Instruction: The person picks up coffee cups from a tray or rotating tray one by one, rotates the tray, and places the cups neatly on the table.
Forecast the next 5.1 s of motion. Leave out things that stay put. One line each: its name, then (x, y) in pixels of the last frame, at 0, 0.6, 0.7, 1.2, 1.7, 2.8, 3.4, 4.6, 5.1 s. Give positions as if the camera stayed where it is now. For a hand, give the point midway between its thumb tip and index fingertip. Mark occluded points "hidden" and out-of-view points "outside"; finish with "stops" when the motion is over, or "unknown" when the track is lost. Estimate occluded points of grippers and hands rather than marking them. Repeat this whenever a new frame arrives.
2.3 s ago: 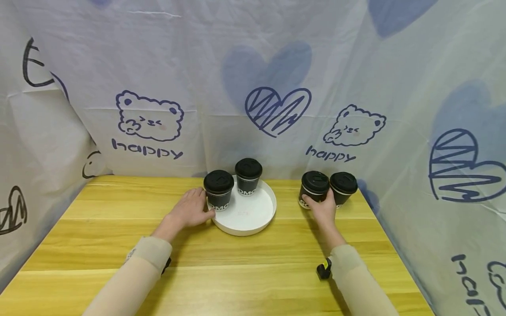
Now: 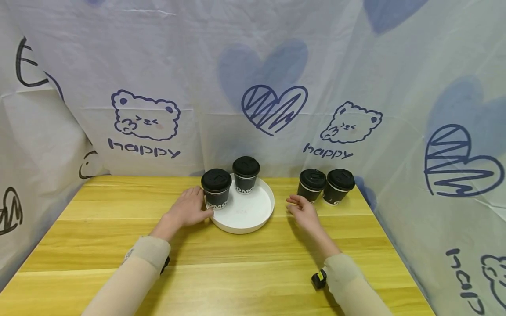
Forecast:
black lidded coffee cup: (246, 175) (246, 175) (246, 175) (246, 175) (246, 175) (250, 176) (254, 178) (258, 181) (259, 181)
black lidded coffee cup: (217, 189) (217, 189) (217, 189) (217, 189) (217, 189) (218, 184) (221, 180) (224, 177) (226, 176)
right hand: (286, 198) (272, 195) (271, 196) (270, 196) (270, 197) (274, 194) (271, 193) (270, 199) (271, 200)

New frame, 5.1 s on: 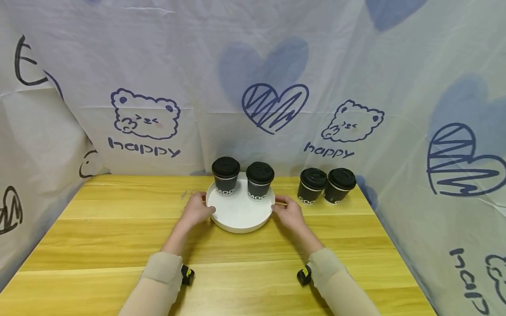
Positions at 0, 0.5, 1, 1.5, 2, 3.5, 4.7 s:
black lidded coffee cup: (259, 181) (261, 182) (261, 183) (263, 185) (263, 188) (263, 193) (261, 196)
black lidded coffee cup: (226, 176) (229, 174) (230, 174) (232, 173) (236, 172) (242, 172) (248, 172)

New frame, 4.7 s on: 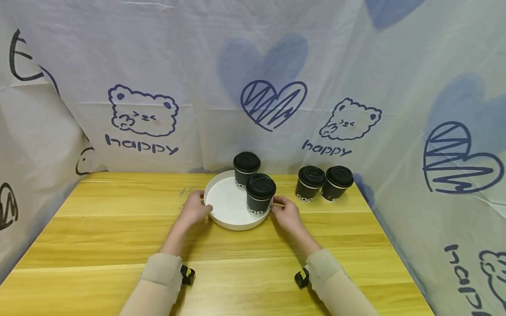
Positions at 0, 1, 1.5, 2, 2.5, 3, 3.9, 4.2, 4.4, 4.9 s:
black lidded coffee cup: (259, 194) (258, 197) (258, 197) (258, 197) (258, 196) (257, 196) (257, 195) (260, 193) (262, 192) (272, 191)
right hand: (270, 200) (270, 194) (273, 193) (269, 193) (261, 194) (256, 196) (256, 195) (257, 192) (260, 191) (269, 190)

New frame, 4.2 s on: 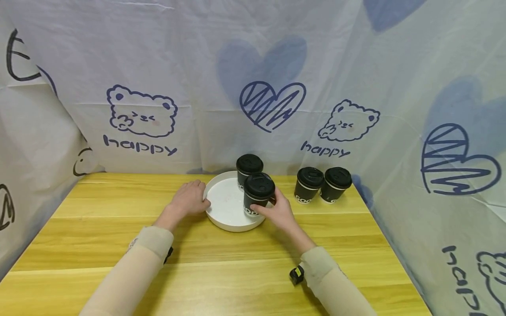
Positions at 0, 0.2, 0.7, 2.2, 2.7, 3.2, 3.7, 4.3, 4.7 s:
black lidded coffee cup: (259, 194) (261, 193) (271, 192) (303, 204) (315, 206) (323, 206) (333, 208) (346, 209) (349, 210)
right hand: (256, 193) (259, 192) (267, 191) (298, 201) (308, 203) (317, 204) (327, 205) (339, 206) (342, 207)

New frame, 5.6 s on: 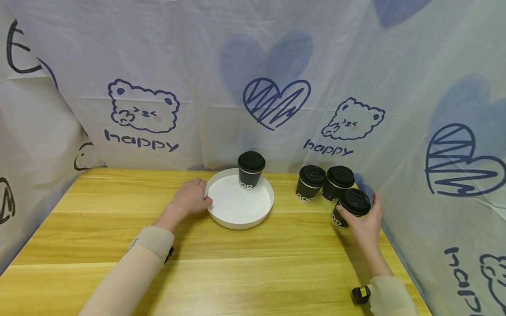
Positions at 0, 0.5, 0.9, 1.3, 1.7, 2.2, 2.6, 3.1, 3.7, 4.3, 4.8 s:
right hand: (350, 196) (342, 189) (314, 187) (288, 191) (277, 193) (271, 191) (269, 193) (269, 193) (269, 196) (272, 189) (270, 186)

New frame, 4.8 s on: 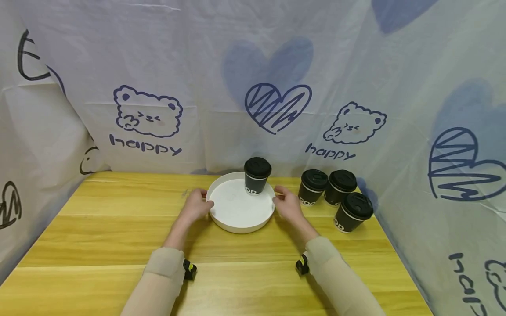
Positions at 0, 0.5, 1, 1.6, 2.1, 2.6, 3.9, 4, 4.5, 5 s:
black lidded coffee cup: (257, 176) (258, 176) (259, 178) (261, 180) (263, 181) (264, 183) (266, 187) stops
right hand: (272, 190) (272, 192) (272, 196) (272, 198) (273, 194) (272, 195) (273, 198) stops

